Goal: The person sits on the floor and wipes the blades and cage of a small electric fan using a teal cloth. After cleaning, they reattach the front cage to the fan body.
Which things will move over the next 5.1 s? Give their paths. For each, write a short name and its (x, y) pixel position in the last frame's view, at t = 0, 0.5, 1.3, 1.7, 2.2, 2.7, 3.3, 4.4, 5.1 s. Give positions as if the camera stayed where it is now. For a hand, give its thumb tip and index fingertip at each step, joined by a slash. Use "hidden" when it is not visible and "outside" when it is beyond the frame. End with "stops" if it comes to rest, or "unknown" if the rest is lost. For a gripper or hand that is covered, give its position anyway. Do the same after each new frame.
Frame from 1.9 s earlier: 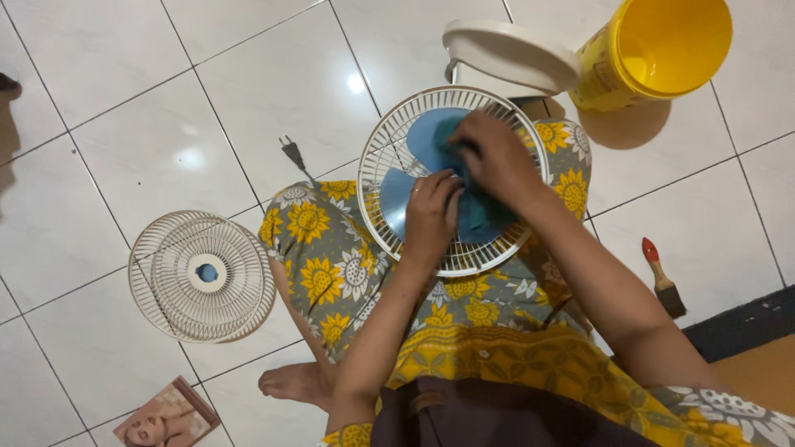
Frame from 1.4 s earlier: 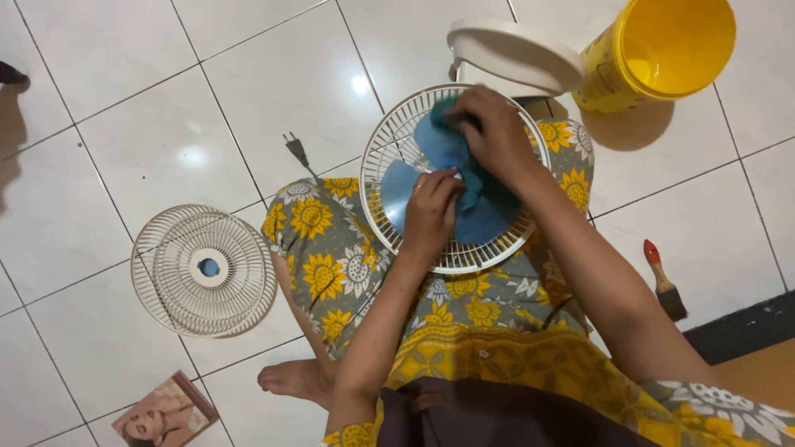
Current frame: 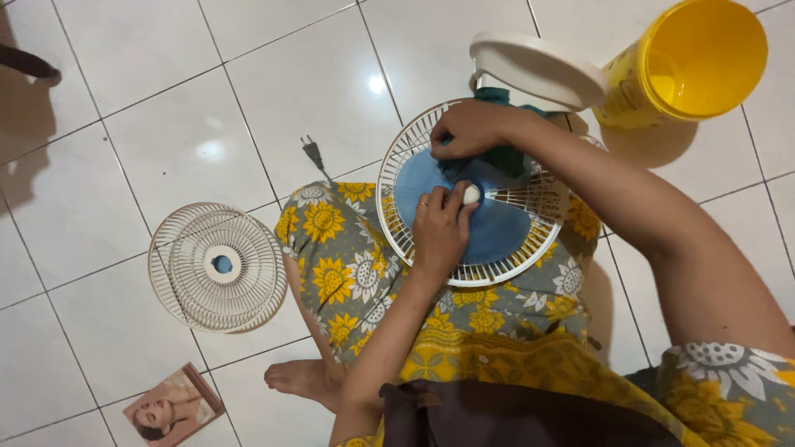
white electric fan with blue blades: (471, 194) (472, 194) (463, 197) (457, 195) (458, 198) (461, 194) (458, 192) (472, 201) (473, 173)
teal cloth: (497, 143) (518, 167) (574, 138) (477, 101) (408, 139) (524, 119) (546, 232) (439, 276) (638, 213)
left hand: (473, 203)/(466, 182) (474, 206)/(470, 184) (399, 194)/(364, 167) (374, 195)/(364, 172) (374, 202)/(368, 184) (373, 195)/(364, 170) (372, 198)/(361, 179) (389, 192)/(377, 169) (438, 238)/(430, 218)
right hand: (433, 158)/(440, 152) (488, 117)/(488, 132) (595, 116)/(593, 101) (452, 98)/(460, 95) (349, 190)/(357, 177) (501, 112)/(510, 105) (541, 212)/(562, 192) (429, 323)/(417, 312) (640, 182)/(650, 167)

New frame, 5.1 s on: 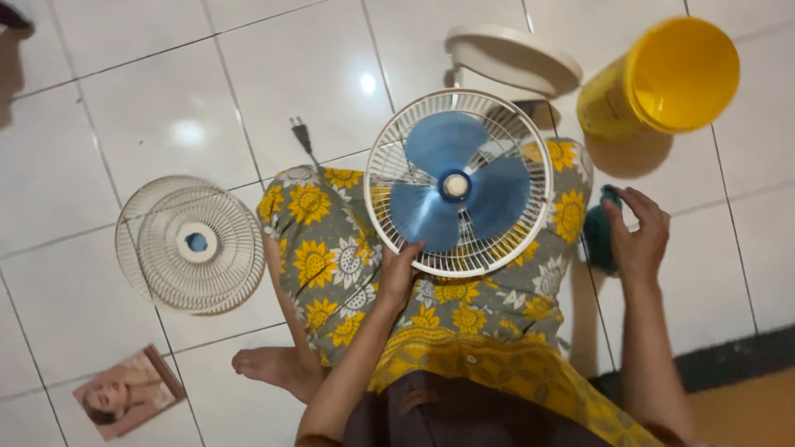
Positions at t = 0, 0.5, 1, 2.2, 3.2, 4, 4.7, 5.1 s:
white electric fan with blue blades: (456, 185) (443, 80) (481, 50) (442, 41) (397, 11) (464, 10) outside outside
teal cloth: (601, 232) (617, 229) stops
left hand: (418, 243)/(412, 224) (354, 63)/(329, 18) outside (465, 125)/(434, 82) (475, 119)/(436, 74) (451, 102)/(405, 63) (453, 117)/(404, 64) (452, 109)/(405, 60)
right hand: (604, 207)/(613, 195) (487, 128)/(481, 114) (404, 123)/(388, 114) outside outside outside outside outside

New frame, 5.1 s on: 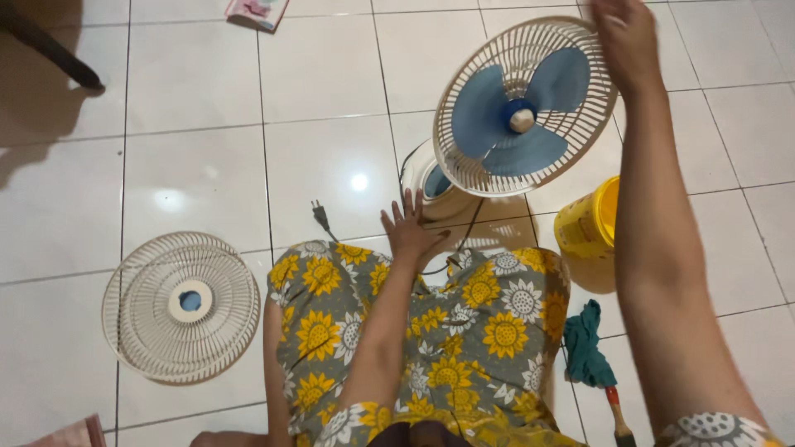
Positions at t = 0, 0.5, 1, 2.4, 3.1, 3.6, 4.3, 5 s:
white electric fan with blue blades: (520, 119) (494, 133) (481, 152) (493, 130) stops
round white front fan cage: (186, 303) (186, 303) (186, 303) (147, 225) (493, 230) (529, 197) (511, 126) (511, 120)
left hand: (448, 232)/(415, 188) (460, 184)/(445, 152) (448, 183)/(440, 167) (161, 320)/(113, 340) (399, 236)/(372, 220) (449, 219)/(419, 168) (452, 152)/(407, 113) (481, 112)/(460, 52)
right hand: outside (581, 171)/(557, 154) (566, 167)/(536, 159) (464, 274)/(435, 270) (588, 201)/(575, 183) (618, 199)/(598, 166) (591, 108)/(595, 92) (603, 109)/(603, 94)

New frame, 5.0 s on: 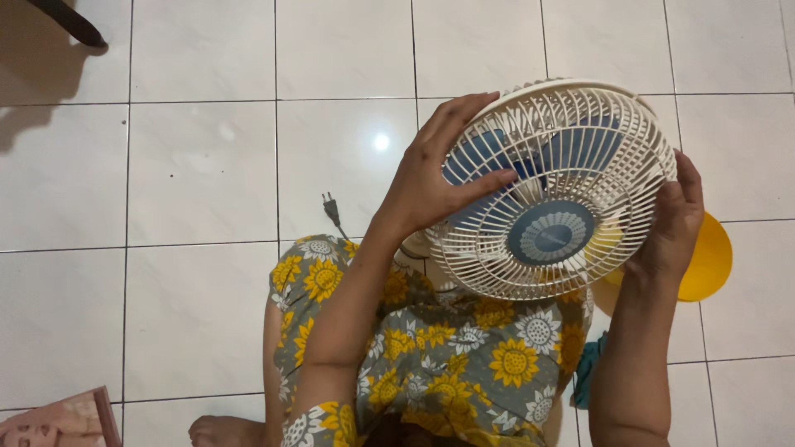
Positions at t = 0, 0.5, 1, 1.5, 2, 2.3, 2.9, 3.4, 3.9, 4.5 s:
white electric fan with blue blades: (534, 184) (534, 184) (534, 184) (529, 184) (523, 191) (523, 193) (527, 198) (502, 195) stops
round white front fan cage: (549, 201) (547, 199) (548, 198) (546, 194) (533, 203) (532, 203) (535, 203) (506, 198) stops
left hand: (512, 188)/(494, 102) (517, 185)/(489, 107) (513, 183)/(490, 106) (498, 163)/(483, 95) (496, 158)/(477, 99) (552, 177)/(557, 54) (593, 200)/(605, 93) (591, 191)/(596, 91) (594, 194)/(587, 98) (584, 182)/(588, 94)
right hand: (670, 182)/(671, 155) (671, 189)/(673, 161) (673, 188)/(681, 160) (663, 195)/(675, 167) (622, 196)/(639, 168) (610, 193)/(645, 162) (603, 197)/(653, 168) (488, 284)/(539, 243) (488, 283)/(546, 244) (578, 232)/(583, 201)

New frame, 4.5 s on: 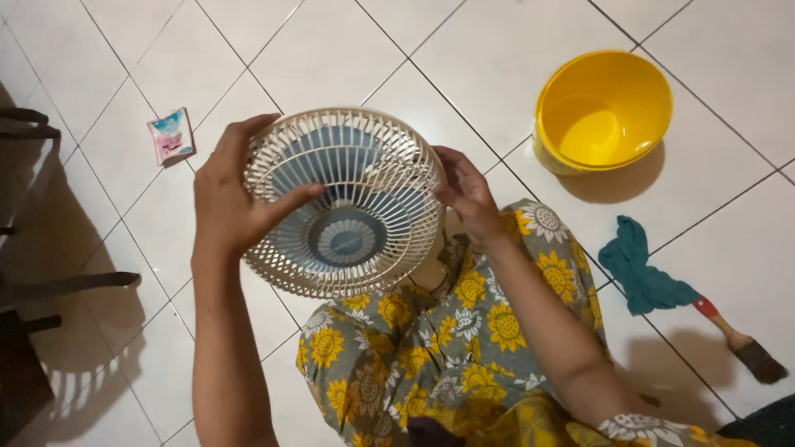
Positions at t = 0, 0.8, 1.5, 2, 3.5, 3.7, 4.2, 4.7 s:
white electric fan with blue blades: (344, 207) (368, 173) (408, 205) (392, 152) (399, 156) (398, 151) (414, 139) (414, 139)
round white front fan cage: (344, 211) (374, 172) (425, 181) (410, 142) (408, 151) (407, 147) (389, 97) (389, 97)
left hand: (326, 190)/(271, 121) (280, 255)/(200, 244) (364, 219)/(336, 204) (308, 247)/(255, 216) (335, 229)/(313, 209) (333, 222)/(320, 200) (282, 243)/(275, 197) (222, 164)/(215, 164)
right hand: (434, 190)/(432, 153) (421, 245)/(426, 199) (420, 201)/(420, 180) (467, 119)/(445, 88) (339, 174)/(339, 97) (323, 175)/(315, 106) (284, 207)/(239, 137) (495, 36)/(505, 20)

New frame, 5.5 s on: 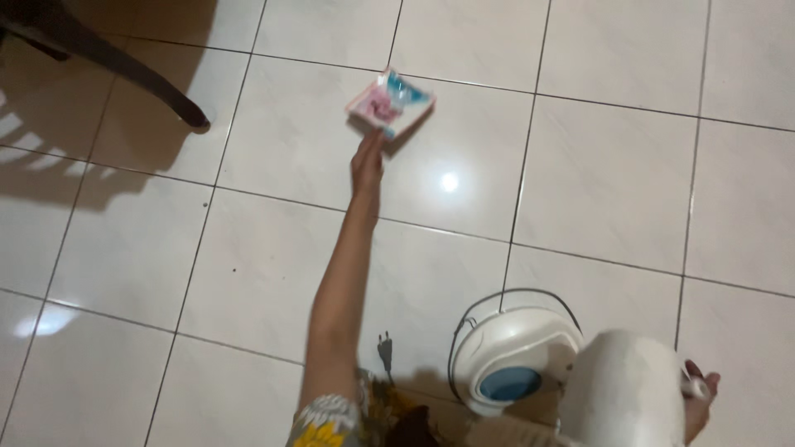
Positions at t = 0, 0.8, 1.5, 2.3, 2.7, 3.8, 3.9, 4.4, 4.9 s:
pink and blue air freshener packet: (390, 106) outside outside outside outside outside outside outside (419, 440)
left hand: (379, 140)/(381, 133) outside outside outside outside outside outside (382, 381)/(383, 358) (437, 387)/(439, 368)
right hand: (722, 368)/(684, 352) outside outside outside outside outside outside outside (432, 408)/(443, 382)

